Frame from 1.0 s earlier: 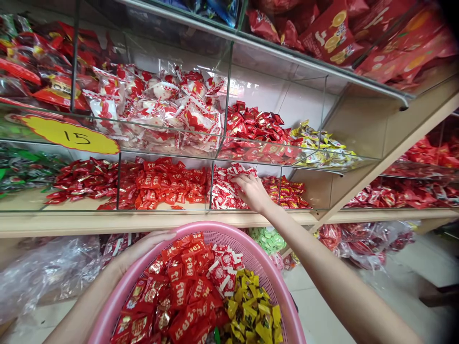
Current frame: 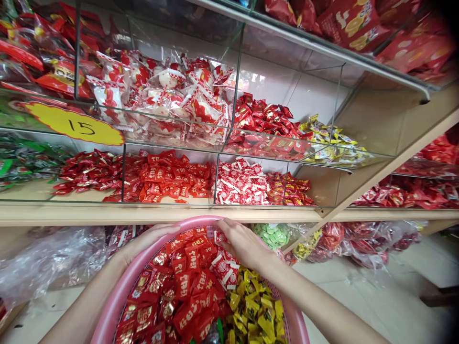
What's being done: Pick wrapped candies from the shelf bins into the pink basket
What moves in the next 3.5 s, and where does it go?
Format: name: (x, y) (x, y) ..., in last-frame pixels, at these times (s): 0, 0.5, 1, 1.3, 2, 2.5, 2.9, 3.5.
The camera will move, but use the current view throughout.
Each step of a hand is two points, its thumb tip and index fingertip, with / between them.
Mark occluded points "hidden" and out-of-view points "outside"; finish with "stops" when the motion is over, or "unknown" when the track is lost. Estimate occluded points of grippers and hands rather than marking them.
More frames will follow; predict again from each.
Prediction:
red and white wrapped candy: hidden hidden hidden hidden (225, 217) (218, 235) hidden hidden
right hand: (227, 240)/(217, 230) (225, 223)/(219, 217) (235, 197)/(240, 194) (236, 198)/(238, 192) (230, 221)/(231, 217) (222, 239)/(221, 236) (234, 196)/(234, 196) (236, 194)/(235, 191)

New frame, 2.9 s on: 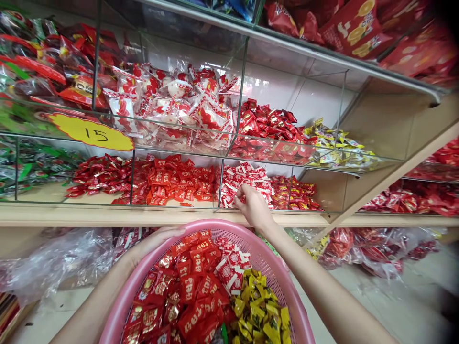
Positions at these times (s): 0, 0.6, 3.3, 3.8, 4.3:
red and white wrapped candy: hidden (241, 192) (243, 236) (245, 249) hidden
right hand: (239, 200)/(238, 200) (240, 197)/(239, 195) (252, 241)/(255, 236) (246, 253)/(248, 251) (250, 193)/(252, 192)

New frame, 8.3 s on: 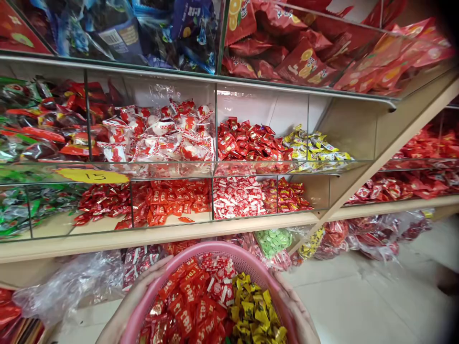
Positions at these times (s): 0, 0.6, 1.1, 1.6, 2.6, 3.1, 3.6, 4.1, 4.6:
red and white wrapped candy: hidden hidden hidden hidden hidden hidden (236, 203) (213, 277) hidden
left hand: (166, 269)/(175, 258) (200, 241)/(197, 252) (194, 244)/(182, 257) (195, 244)/(186, 260) stops
right hand: (283, 286)/(275, 271) (271, 273)/(266, 261) (240, 203)/(240, 200) (249, 202)/(248, 198) (217, 242)/(217, 242) (226, 209)/(233, 204) (234, 208)/(239, 207) (219, 279)/(216, 273) (221, 231)/(224, 234)

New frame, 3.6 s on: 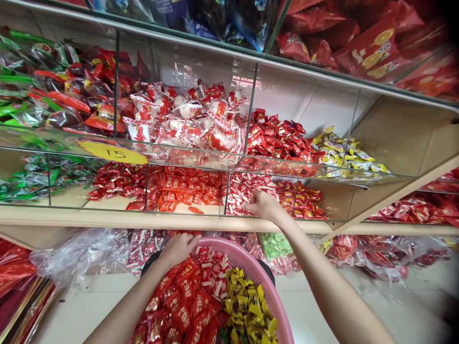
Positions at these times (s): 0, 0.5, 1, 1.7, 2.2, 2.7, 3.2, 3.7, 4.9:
pink plastic basket: (214, 299) (211, 301) (216, 295) (215, 292) (214, 299) (213, 295) (215, 287) (213, 286) (213, 297)
red and white wrapped candy: (250, 200) (219, 270) hidden hidden hidden hidden hidden hidden hidden
red and white wrapped candy: hidden hidden hidden (242, 192) (241, 216) (212, 254) hidden hidden hidden
red and white wrapped candy: hidden hidden hidden hidden hidden hidden hidden (239, 185) (216, 263)
right hand: (248, 205)/(253, 204) (224, 273)/(221, 266) (232, 227)/(235, 229) (242, 191)/(240, 194) (247, 215)/(245, 218) (213, 258)/(215, 264) (239, 194)/(242, 190) (236, 190)/(239, 187) (218, 271)/(216, 264)

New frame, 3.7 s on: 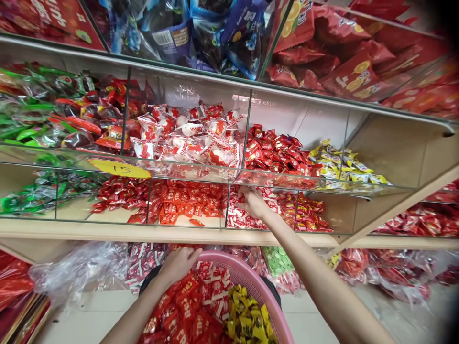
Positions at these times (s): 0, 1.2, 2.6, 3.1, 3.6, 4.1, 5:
pink plastic basket: (214, 306) (214, 319) (214, 308) (216, 317) (214, 316) stops
red and white wrapped candy: (240, 197) (217, 280) hidden hidden hidden hidden hidden
red and white wrapped candy: hidden hidden (245, 205) (236, 274) hidden hidden hidden
right hand: (237, 202)/(240, 199) (219, 289)/(217, 280) (238, 209)/(245, 208) (233, 275)/(242, 276) (224, 273)/(228, 273) (231, 251)/(235, 257) (247, 206)/(243, 202)

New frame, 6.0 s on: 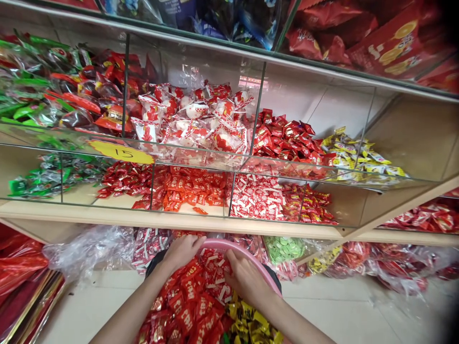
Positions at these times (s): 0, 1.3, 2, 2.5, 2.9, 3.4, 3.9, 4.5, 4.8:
red and white wrapped candy: hidden hidden (248, 198) (239, 258) (232, 283) hidden hidden hidden hidden
red and white wrapped candy: hidden hidden hidden hidden hidden hidden (241, 198) (251, 209) (237, 262)
right hand: (234, 274)/(226, 261) (246, 202)/(246, 194) (246, 203)/(247, 194) (242, 265)/(242, 253) (237, 290)/(231, 277) (239, 265)/(240, 255) (239, 202)/(240, 196) (247, 211)/(250, 207) (246, 268)/(244, 262)

